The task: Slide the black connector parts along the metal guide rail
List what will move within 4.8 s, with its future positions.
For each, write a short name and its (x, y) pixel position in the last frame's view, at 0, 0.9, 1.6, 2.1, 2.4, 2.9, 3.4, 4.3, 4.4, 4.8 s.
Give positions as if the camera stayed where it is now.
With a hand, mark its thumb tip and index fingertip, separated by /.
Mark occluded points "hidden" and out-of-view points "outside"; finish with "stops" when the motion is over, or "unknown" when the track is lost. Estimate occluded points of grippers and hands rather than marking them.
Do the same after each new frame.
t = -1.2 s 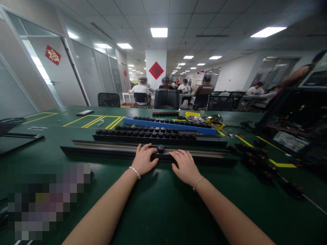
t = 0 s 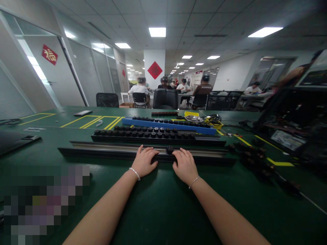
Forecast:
black round connector: (170, 150) (177, 149) (184, 150) (186, 151) (189, 151) (192, 151) (197, 152) (202, 152) stops
right hand: (176, 162)/(172, 154) (179, 156)/(178, 156) (182, 152)/(187, 155) (183, 152)/(185, 149) (187, 152)/(189, 150) (190, 152)/(192, 150) (194, 152)/(196, 151) (199, 153)/(201, 151) stops

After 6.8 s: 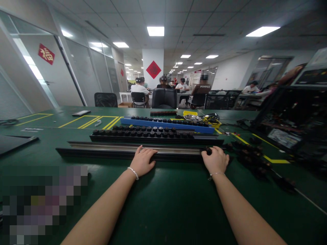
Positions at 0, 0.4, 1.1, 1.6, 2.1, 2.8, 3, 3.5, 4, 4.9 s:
black round connector: (208, 151) (211, 151) (214, 151) (217, 151) (220, 152) (223, 152) (224, 152) (226, 152) (230, 152) (236, 153)
right hand: (205, 152)/(207, 150) (208, 152)/(209, 150) (211, 152)/(212, 150) (214, 152)/(216, 150) (216, 152)/(219, 150) (219, 152)/(222, 150) (219, 153)/(223, 150) (222, 153)/(225, 151) (225, 153)/(228, 151) (231, 152)/(234, 151)

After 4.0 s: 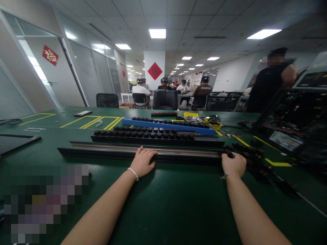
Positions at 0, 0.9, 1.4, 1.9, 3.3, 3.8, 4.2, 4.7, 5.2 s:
black round connector: (230, 154) (237, 156) hidden hidden hidden hidden hidden hidden hidden
black guide rail with a row of connectors: (158, 140) (158, 140) (158, 140) (158, 140) (155, 137) (154, 131) (158, 130) (156, 145) (156, 157)
black round connector: hidden hidden hidden hidden (191, 137) (194, 131) (198, 133) (202, 150) (198, 158)
black round connector: hidden hidden hidden hidden (185, 137) (186, 131) (189, 132) (191, 147) (187, 156)
left hand: (154, 162)/(158, 154) (154, 162)/(158, 154) (154, 162)/(158, 154) (154, 162)/(159, 154) (156, 159)/(159, 153) (158, 158)/(160, 151) (160, 154)/(161, 147) (157, 163)/(155, 161) (157, 182)/(159, 169)
right hand: (225, 155)/(228, 153) (232, 155)/(235, 153) unknown

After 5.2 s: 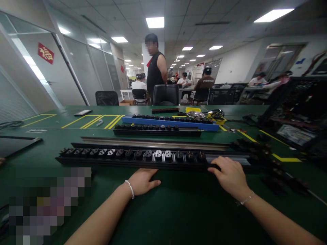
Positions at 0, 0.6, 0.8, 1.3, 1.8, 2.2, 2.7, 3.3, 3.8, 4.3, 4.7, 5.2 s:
black guide rail with a row of connectors: (157, 159) (153, 154) (153, 151) (155, 150) (154, 152) stops
black round connector: (201, 157) (194, 152) (194, 152) (193, 148) (197, 149) (194, 149) (191, 150) (194, 152) (196, 151) (198, 152) (202, 151) (205, 151)
black round connector: (190, 157) (184, 148) stops
left hand: (160, 183)/(161, 169) (158, 163)/(163, 157) (158, 163)/(165, 155) (165, 155)/(165, 154) (164, 156)/(168, 154) (164, 157)/(170, 153) (164, 160)/(176, 154) unknown
right hand: (211, 166)/(212, 166) (200, 162)/(202, 163) (199, 159)/(200, 159) (190, 150)/(192, 144) (194, 150)/(194, 145) (191, 151)/(192, 145) (188, 152)/(189, 146) (191, 152)/(191, 146) (193, 152)/(194, 146) (195, 151)/(197, 146) (199, 151)/(200, 146) (203, 151)/(203, 146)

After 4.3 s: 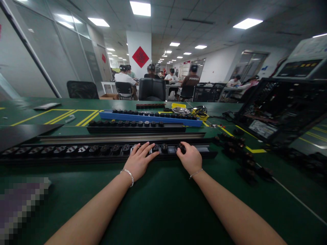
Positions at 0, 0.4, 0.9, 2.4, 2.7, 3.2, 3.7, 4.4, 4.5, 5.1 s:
black round connector: (182, 148) (186, 147) (189, 147) (197, 147) (199, 146) (204, 145) (208, 145) (211, 145) (212, 145) (214, 145)
right hand: (179, 148)/(181, 143) (183, 148)/(184, 143) (187, 148)/(187, 142) (195, 147)/(195, 142) (197, 147)/(196, 142) (202, 146)/(201, 142) (207, 146)/(206, 142) (210, 146)/(209, 142) (210, 146)/(209, 142) (212, 146)/(212, 142)

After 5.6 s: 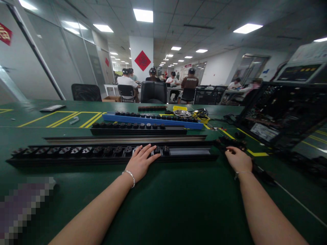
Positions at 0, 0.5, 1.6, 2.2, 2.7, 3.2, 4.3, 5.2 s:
black round connector: (166, 150) (166, 150) (169, 151) (172, 151) (174, 150) (177, 150) (183, 150) (189, 149)
right hand: (227, 152)/(226, 149) (230, 152)/(230, 148) (167, 152)/(168, 147) (170, 152)/(171, 147) (172, 151)/(172, 147) (175, 151)/(176, 147) (182, 151)/(182, 147) (186, 150)/(187, 148)

